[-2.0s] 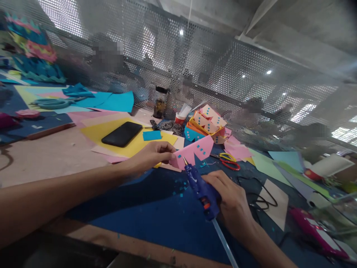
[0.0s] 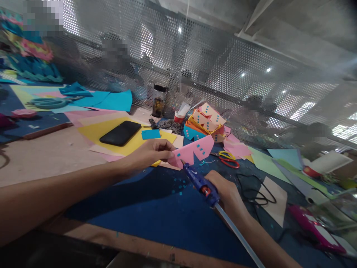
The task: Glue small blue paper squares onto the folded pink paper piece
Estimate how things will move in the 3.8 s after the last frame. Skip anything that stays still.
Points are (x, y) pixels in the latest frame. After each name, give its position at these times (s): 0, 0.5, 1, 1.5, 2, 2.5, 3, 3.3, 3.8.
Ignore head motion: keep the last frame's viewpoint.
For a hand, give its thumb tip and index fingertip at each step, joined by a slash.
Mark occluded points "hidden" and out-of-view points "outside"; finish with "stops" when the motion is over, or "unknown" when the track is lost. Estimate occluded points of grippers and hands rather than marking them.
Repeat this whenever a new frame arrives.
blue hot glue gun: (202, 185) (202, 184) (203, 184) (204, 183) (210, 179) (204, 183) stops
right hand: (204, 188)/(202, 190) (204, 189)/(203, 192) (204, 190)/(204, 191) (206, 189)/(206, 192) (203, 181)/(205, 183) (205, 189)/(203, 188) stops

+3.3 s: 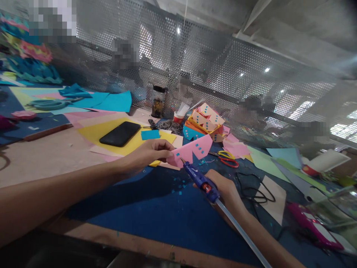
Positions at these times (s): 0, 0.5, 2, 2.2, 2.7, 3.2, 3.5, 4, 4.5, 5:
folded pink paper piece: (191, 150) (190, 149) (185, 139) (185, 140) (187, 143) (189, 150) (190, 150) stops
blue hot glue gun: (201, 182) (204, 181) (200, 194) (200, 194) (207, 189) (205, 187) (204, 187) (202, 187) (201, 187) (204, 185)
small blue paper square: hidden hidden (174, 191) (174, 191) (174, 178) (181, 162) stops
left hand: (175, 155)/(176, 154) (174, 154)/(175, 153) (171, 146)/(170, 145) (171, 147)/(171, 146) (172, 150)/(172, 149) (174, 154)/(174, 153) stops
right hand: (204, 187)/(203, 188) (206, 187)/(204, 187) (200, 210)/(209, 208) (200, 210)/(210, 207) (200, 202)/(210, 203) (206, 188)/(203, 188) (205, 188)/(201, 186) stops

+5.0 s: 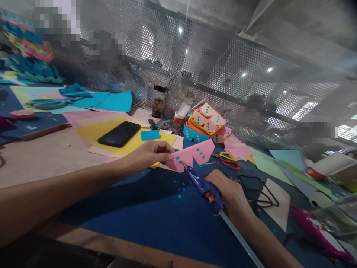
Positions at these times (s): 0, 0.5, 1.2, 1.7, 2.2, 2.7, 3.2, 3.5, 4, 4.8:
right hand: (206, 191)/(202, 189) (206, 191)/(202, 189) (207, 191)/(203, 189) (206, 191)/(202, 188) (208, 191)/(203, 189) (211, 190)/(205, 192) (210, 190)/(207, 193) (211, 190)/(208, 194) (209, 190)/(209, 195) (210, 192)/(211, 197)

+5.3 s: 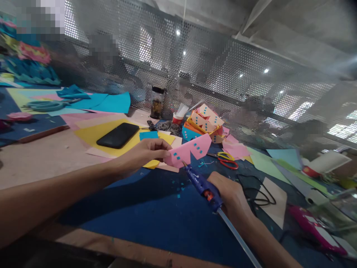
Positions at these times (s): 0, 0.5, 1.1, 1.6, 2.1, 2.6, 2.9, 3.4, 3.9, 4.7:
folded pink paper piece: (189, 149) (187, 147) (185, 142) (180, 135) (182, 136) (183, 137) (183, 139) (186, 144) stops
blue hot glue gun: (205, 188) (212, 185) (214, 177) (209, 189) (207, 198) (208, 196) (211, 188) (212, 179) (210, 179) (207, 180)
small blue paper square: (178, 158) (177, 156) (176, 150) (172, 142) (174, 145) (174, 145) (175, 149) (178, 154) stops
small blue paper square: hidden hidden hidden hidden (179, 196) (180, 193) (179, 180) (182, 158) stops
left hand: (172, 154)/(173, 153) (172, 152)/(171, 152) (170, 148)/(168, 149) (165, 141)/(165, 143) (167, 145)/(165, 146) (167, 145)/(165, 146) (169, 147)/(167, 147) (172, 152)/(170, 152) stops
right hand: (207, 190)/(210, 195) (204, 187)/(205, 187) (204, 185)/(207, 185) (208, 204)/(216, 203) (208, 213)/(217, 211) (208, 211)/(218, 208) (207, 202)/(217, 203) (201, 187)/(208, 189) (201, 184)/(207, 188) (199, 182)/(205, 185)

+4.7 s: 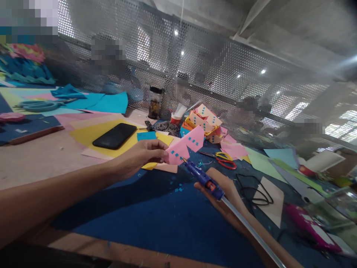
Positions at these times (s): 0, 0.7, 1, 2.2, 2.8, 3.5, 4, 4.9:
right hand: (197, 183)/(203, 185) (200, 182)/(203, 185) (201, 185)/(201, 186) (203, 186)/(202, 188) (202, 187)/(202, 188) (208, 189)/(203, 189) (206, 185)/(204, 188) (206, 187)/(203, 188)

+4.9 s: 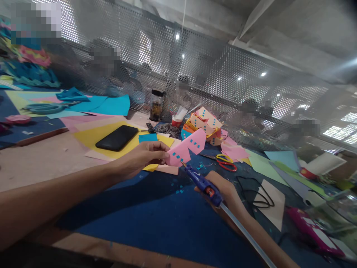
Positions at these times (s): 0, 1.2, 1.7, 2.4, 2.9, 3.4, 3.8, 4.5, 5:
blue hot glue gun: (205, 185) (205, 187) (203, 186) (204, 187) (203, 187) (203, 187) (203, 187) (214, 183) (228, 168)
left hand: (171, 156)/(170, 155) (173, 161)/(168, 154) (173, 161)/(167, 154) (172, 163)/(168, 154) (173, 165)/(170, 157) (172, 160)/(168, 153) (172, 162)/(168, 154) (172, 160)/(168, 154) (171, 159)/(171, 155)
right hand: (206, 189)/(204, 190) (204, 188)/(204, 191) (205, 190)/(201, 190) (206, 191)/(202, 191) (205, 191)/(201, 191) (204, 189)/(202, 191) (204, 189)/(201, 191) (208, 182)/(208, 185) (228, 174)/(226, 167)

